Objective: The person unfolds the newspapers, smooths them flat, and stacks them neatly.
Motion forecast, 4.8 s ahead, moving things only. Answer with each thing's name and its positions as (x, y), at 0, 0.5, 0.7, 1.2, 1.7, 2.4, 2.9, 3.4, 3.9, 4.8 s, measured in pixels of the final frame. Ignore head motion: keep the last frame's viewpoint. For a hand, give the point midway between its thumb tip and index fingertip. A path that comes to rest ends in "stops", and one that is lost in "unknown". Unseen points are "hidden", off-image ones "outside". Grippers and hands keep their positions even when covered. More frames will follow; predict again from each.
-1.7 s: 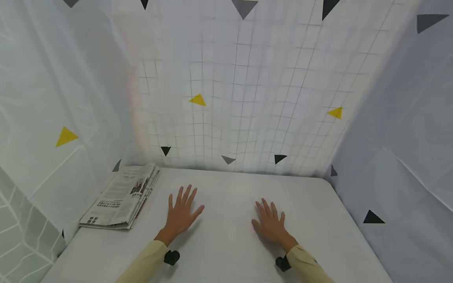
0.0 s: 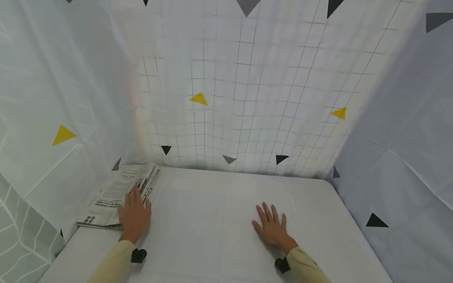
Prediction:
newspaper with red masthead and colorful photos: (121, 194) (120, 194) (120, 193) (130, 194) (142, 193) (159, 196) (165, 196) (172, 198) (187, 198) (203, 200)
left hand: (146, 195) (137, 202) (138, 204) (148, 204) (161, 201) (180, 205) (185, 207) (190, 206) (205, 212) (223, 221)

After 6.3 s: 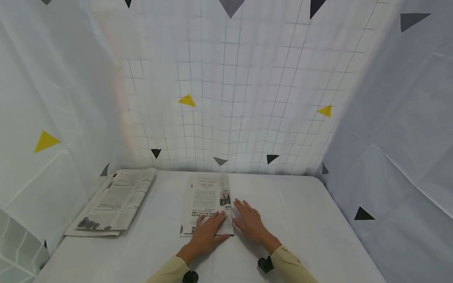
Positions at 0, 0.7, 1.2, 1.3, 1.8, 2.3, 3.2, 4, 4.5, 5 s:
left hand: (233, 225) (229, 225) (209, 222) (208, 222) (207, 221) (207, 215) (221, 214) (233, 227) (234, 227) (223, 216)
right hand: (238, 211) (232, 218) stops

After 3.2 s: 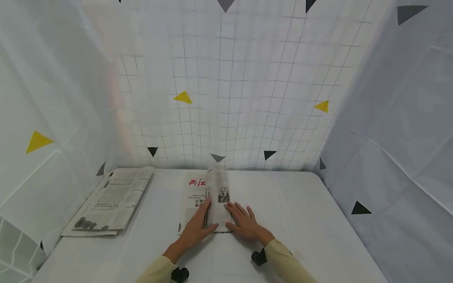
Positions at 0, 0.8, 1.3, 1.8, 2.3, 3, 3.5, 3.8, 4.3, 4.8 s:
newspaper with red masthead and colorful photos: (208, 199) (211, 200) (211, 200) (211, 200) (213, 200) (216, 199) stops
left hand: (219, 211) (231, 224) (233, 224) (221, 213) (216, 214) (210, 214) (204, 214) (203, 213) (187, 207) (187, 207)
right hand: (230, 214) (234, 211) (235, 215) (238, 214) (245, 212) (261, 208) (270, 208) (270, 207) stops

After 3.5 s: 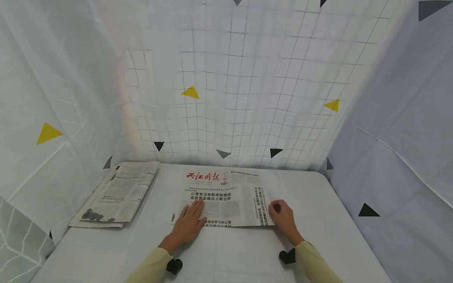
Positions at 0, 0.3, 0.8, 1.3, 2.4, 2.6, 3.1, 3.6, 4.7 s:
left hand: (209, 210) (208, 209) (192, 203) (192, 203) (199, 205) (203, 206) (207, 211) (211, 218) (196, 199)
right hand: (275, 207) (275, 206) (274, 205) (273, 203) (269, 197) (262, 194) (254, 193) (250, 193) (250, 199)

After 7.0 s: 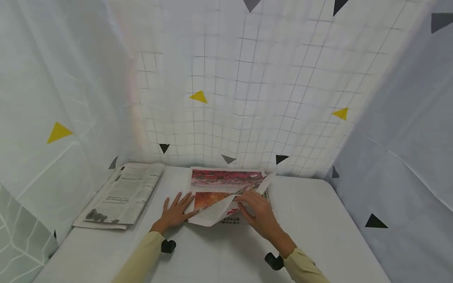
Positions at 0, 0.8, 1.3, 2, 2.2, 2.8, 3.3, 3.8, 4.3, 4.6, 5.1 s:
newspaper with red masthead and colorful photos: (228, 197) (230, 202) (234, 213) (231, 220) stops
right hand: (241, 203) (223, 222) (215, 245) (225, 245) (234, 234) (253, 222) (270, 214) stops

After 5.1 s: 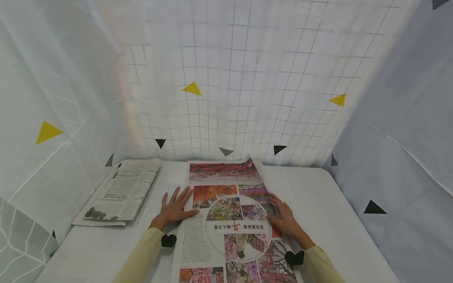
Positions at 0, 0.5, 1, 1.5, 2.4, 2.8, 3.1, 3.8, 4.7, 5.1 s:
left hand: (199, 199) (200, 200) (216, 201) (247, 207) (268, 198) (267, 196) (264, 196) (263, 197) (250, 195) (243, 192)

